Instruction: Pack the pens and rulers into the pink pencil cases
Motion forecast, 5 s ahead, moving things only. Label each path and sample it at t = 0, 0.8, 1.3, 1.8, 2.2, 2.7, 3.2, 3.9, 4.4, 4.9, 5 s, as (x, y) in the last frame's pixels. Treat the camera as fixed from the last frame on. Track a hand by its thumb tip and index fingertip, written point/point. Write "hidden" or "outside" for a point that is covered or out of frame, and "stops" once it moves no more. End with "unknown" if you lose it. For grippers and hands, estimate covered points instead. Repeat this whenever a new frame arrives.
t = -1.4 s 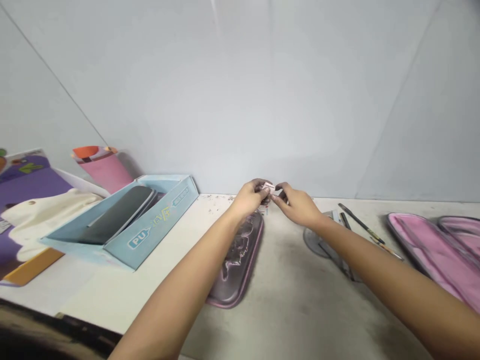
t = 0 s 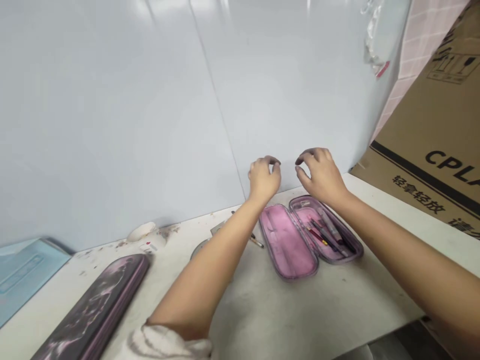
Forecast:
short thin pencil: (256, 242) (245, 248) (328, 242) hidden hidden hidden hidden hidden hidden hidden hidden
black pen with gold band: (241, 228) (241, 228) (241, 228) (241, 228) (241, 228) (253, 234) (256, 232) (246, 239) (258, 232) (254, 240) (256, 243)
left hand: (277, 167)/(280, 167) (253, 253)/(256, 254) (329, 256)/(319, 233) (261, 241)/(263, 232) (223, 250)/(227, 238) (235, 251)/(238, 244) (240, 249)/(237, 254) (230, 249)/(235, 239) (233, 250)/(239, 243) (239, 256)/(244, 247) (241, 257)/(247, 246)
right hand: (298, 171)/(296, 166) (254, 262)/(254, 252) (335, 239)/(340, 234) (303, 238)/(305, 231) (254, 237)/(254, 235) (263, 229)/(264, 231) (271, 221)/(273, 227) (261, 234)/(263, 235) (273, 222)/(276, 227) (263, 233)/(264, 239) (261, 239)/(263, 246)

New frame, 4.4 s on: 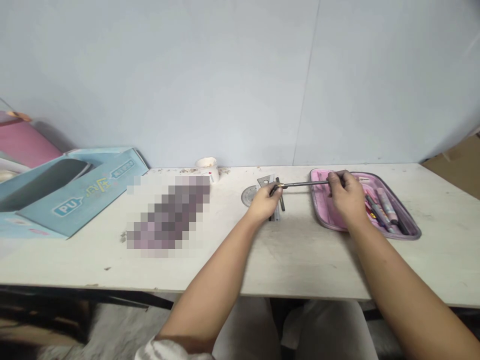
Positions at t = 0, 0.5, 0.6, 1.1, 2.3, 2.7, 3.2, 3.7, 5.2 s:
black pen with gold band: (305, 184) (300, 189) (302, 192) (368, 199) hidden hidden hidden hidden hidden
black pen: (281, 198) (281, 198) (281, 198) (281, 198) (359, 182) (400, 198) hidden hidden hidden
clear triangle ruler: (264, 182) (264, 182) (264, 182) (264, 182) (264, 182) (264, 182) (263, 184) (262, 186) (327, 195)
clear protractor: (248, 196) (248, 196) (248, 196) (248, 196) (248, 196) (248, 196) (248, 196) (231, 196) (236, 196)
left hand: (281, 190)/(285, 188) (287, 196)/(290, 192) (289, 197)/(293, 192) (359, 222)/(360, 202) (341, 211)/(346, 202) (372, 219)/(377, 209) (276, 200)/(276, 188) (254, 204)/(258, 193) (317, 211)/(313, 195)
right hand: (331, 175)/(328, 182) (320, 181)/(315, 188) (318, 184)/(313, 194) (389, 201)/(378, 195) (349, 202)/(354, 200) (387, 208)/(393, 207) (301, 201)/(304, 198) (261, 194)/(267, 191) (326, 195)/(324, 196)

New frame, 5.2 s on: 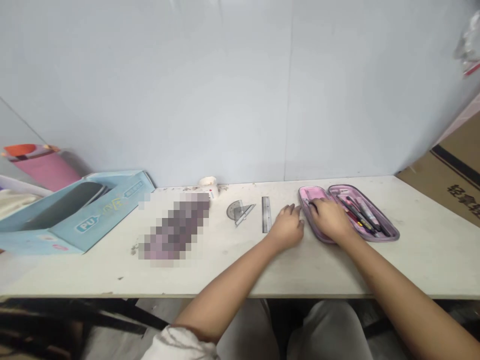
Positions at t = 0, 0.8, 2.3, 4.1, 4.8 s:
small clear triangle ruler: (241, 213) (231, 219) (264, 238) hidden hidden
clear straight ruler: (266, 214) (266, 214) (266, 214) (279, 220) (319, 203)
left hand: (303, 221)/(301, 207) (246, 219)/(236, 208) (261, 230)/(261, 229) (281, 204)/(273, 201) (333, 206)/(332, 200)
right hand: (311, 206)/(311, 208) (242, 226)/(248, 220) (256, 248)/(264, 238) (274, 197)/(272, 202) (323, 209)/(316, 202)

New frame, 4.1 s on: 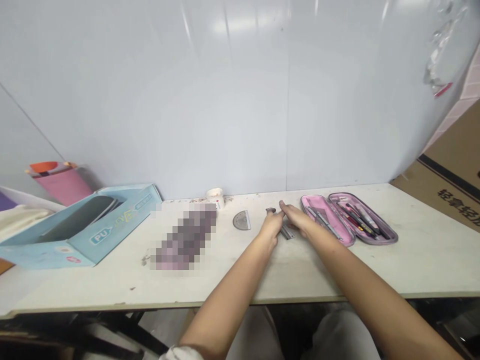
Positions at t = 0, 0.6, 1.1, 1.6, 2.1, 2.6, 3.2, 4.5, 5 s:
pink pencil case with embossed lid: (347, 218) (347, 218) (347, 218) (347, 218) (347, 218) (347, 218) (319, 223) (275, 212) (287, 227)
clear straight ruler: (285, 226) (321, 209) (325, 221) (325, 221) (325, 221) hidden hidden hidden hidden
clear protractor: (241, 220) (241, 220) (241, 220) (248, 226) (261, 220) (316, 213) (314, 231) hidden hidden
left hand: (287, 210)/(279, 208) (335, 210)/(334, 205) (263, 203)/(264, 203) (244, 205)/(248, 211) (257, 205)/(262, 211) (322, 225)/(323, 221) (303, 249)/(308, 236) (288, 204)/(273, 202) (302, 215)/(295, 216)
right hand: (279, 204)/(277, 210) (326, 215)/(320, 209) (282, 208)/(278, 209) unknown

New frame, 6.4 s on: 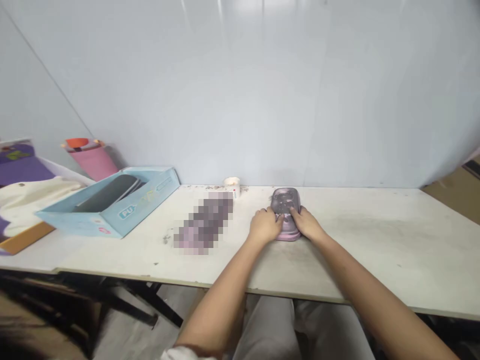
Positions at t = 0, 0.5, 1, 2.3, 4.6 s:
pink pencil case with embossed lid: (286, 213) (252, 205) stops
pink pencil case with embossed lid: (205, 224) (197, 228) (230, 243) (351, 205) (356, 165)
left hand: (285, 214)/(274, 213) (209, 209)/(204, 223) (242, 237)/(242, 228) (347, 189)/(336, 194) (316, 174)/(320, 178)
right hand: (292, 206)/(293, 210) (212, 226)/(217, 227) (265, 217)/(261, 219) (364, 204)/(354, 189) (407, 174)/(407, 150)

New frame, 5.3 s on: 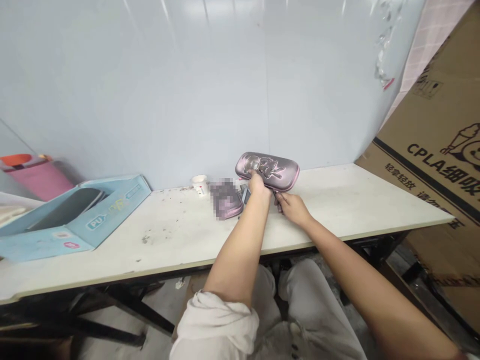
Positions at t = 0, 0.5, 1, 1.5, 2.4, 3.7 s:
pink pencil case with embossed lid: (267, 171) (313, 219) (322, 195) (313, 186) stops
white and pink pen: hidden (269, 186) (269, 186) (269, 186) (269, 186) (277, 172)
black pen: hidden hidden (241, 219) (249, 211) (262, 196) (265, 196)
bunch of rulers, pens and crayons: (246, 194) (246, 194) (246, 194) (250, 189) (251, 183) (251, 183)
left hand: (248, 169)/(260, 169) (319, 197)/(316, 195) (287, 210)/(286, 204) (253, 190)/(251, 187) (248, 172)/(250, 173) (274, 170)/(272, 172)
right hand: (276, 194)/(277, 205) (325, 176)/(334, 183) (318, 182)/(321, 180) (266, 191)/(264, 191) (262, 202)/(273, 206) (280, 166)/(281, 170)

